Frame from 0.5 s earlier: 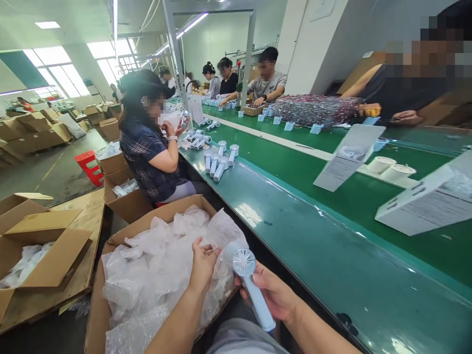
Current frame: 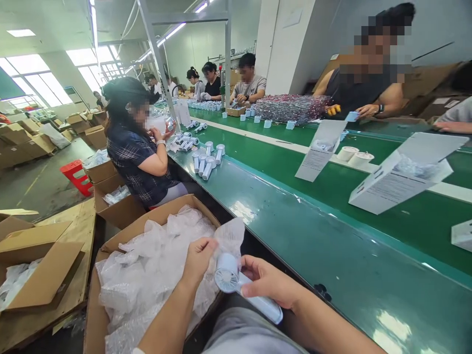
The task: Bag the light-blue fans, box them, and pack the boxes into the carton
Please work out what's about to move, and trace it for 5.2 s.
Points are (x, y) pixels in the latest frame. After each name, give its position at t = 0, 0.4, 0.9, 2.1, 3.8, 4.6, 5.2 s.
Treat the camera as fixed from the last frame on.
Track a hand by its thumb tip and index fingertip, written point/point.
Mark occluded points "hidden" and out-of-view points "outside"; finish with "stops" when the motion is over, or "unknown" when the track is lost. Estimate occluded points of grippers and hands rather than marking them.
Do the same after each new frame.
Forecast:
light-blue handheld fan: (246, 287) (255, 283) (268, 293) (266, 287) hidden hidden hidden
clear bubble-wrap bag: (228, 239) (230, 227) (241, 231) (242, 253) hidden hidden hidden
clear bubble-wrap bag: hidden hidden hidden hidden (183, 214) (231, 210) (311, 222)
left hand: (218, 242)/(220, 251) (222, 256)/(229, 251) (230, 269)/(240, 270) (246, 269)/(247, 274) (196, 213)/(191, 218) (215, 199)/(215, 204) (215, 172)/(212, 170)
right hand: (244, 293)/(235, 271) (245, 276)/(241, 263) (257, 276)/(251, 262) (255, 266)/(262, 272) unknown

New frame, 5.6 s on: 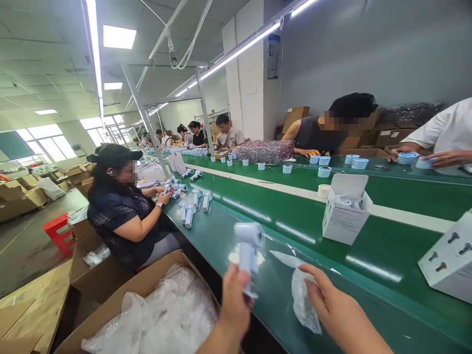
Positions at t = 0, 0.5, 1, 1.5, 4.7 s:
light-blue handheld fan: (248, 256) (290, 301) outside outside hidden
clear bubble-wrap bag: (302, 293) (302, 319) outside (306, 342) hidden
left hand: (243, 267)/(248, 273) outside (293, 351)/outside outside (160, 284)/(155, 291)

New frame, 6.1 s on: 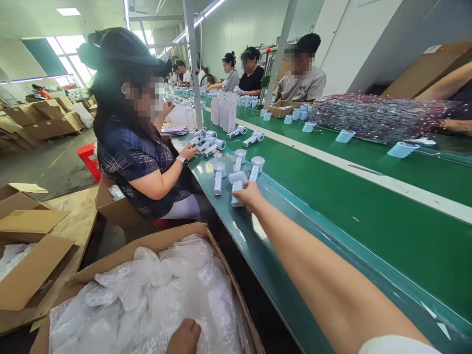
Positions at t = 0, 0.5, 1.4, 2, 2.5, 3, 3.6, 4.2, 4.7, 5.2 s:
light-blue handheld fan: (237, 188) outside outside outside hidden outside hidden hidden hidden hidden
light-blue handheld fan: (218, 178) (218, 178) (218, 178) (218, 178) (218, 178) (218, 178) (218, 178) (220, 175) outside outside
left hand: (192, 337)/(199, 338) (218, 340)/(218, 320) outside outside outside outside unknown
right hand: (233, 193)/(239, 182) outside outside outside unknown

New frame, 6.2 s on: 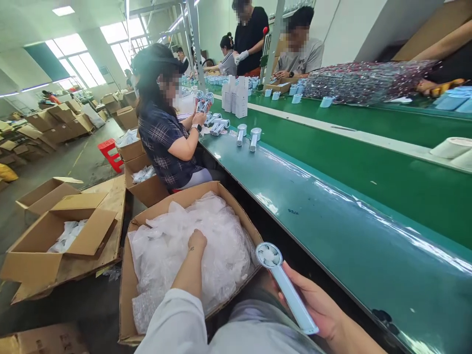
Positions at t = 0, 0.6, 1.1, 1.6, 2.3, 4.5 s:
light-blue handheld fan: (285, 285) (283, 296) (277, 297) (299, 290) (295, 301) hidden
clear bubble-wrap bag: hidden hidden (234, 251) (247, 248) (255, 244) hidden
left hand: (208, 231)/(202, 232) (216, 240)/(215, 242) (245, 264)/(238, 264) (254, 268)/(257, 272) (261, 264)/(259, 271) (180, 202)/(177, 203)
right hand: (274, 264)/(271, 271) (269, 268)/(269, 277) (266, 276)/(259, 275) (289, 268)/(276, 254) (289, 275)/(284, 276) unknown

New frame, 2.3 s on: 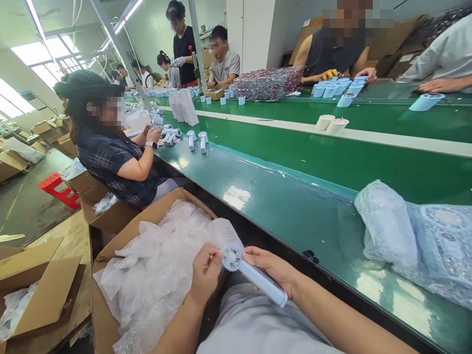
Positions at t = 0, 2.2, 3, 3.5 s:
light-blue handheld fan: (252, 273) hidden hidden (329, 213)
light-blue handheld fan: (203, 141) (203, 141) (213, 151) (230, 222)
clear bubble-wrap bag: (222, 237) hidden hidden (329, 216)
left hand: (220, 253)/(221, 260) (149, 221)/(146, 223) (174, 238)/(175, 232) (201, 244)/(202, 243)

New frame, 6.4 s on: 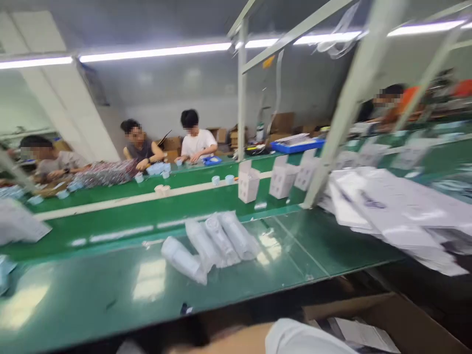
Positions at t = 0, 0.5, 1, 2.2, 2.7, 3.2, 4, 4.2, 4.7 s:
light-blue handheld fan: hidden outside outside (185, 292) (193, 271) (200, 253) stops
light-blue handheld fan: (1, 280) (1, 280) (1, 280) (1, 280) outside (72, 276) outside outside outside
clear bubble-wrap bag: hidden outside outside (189, 297) (196, 273) (201, 253) stops

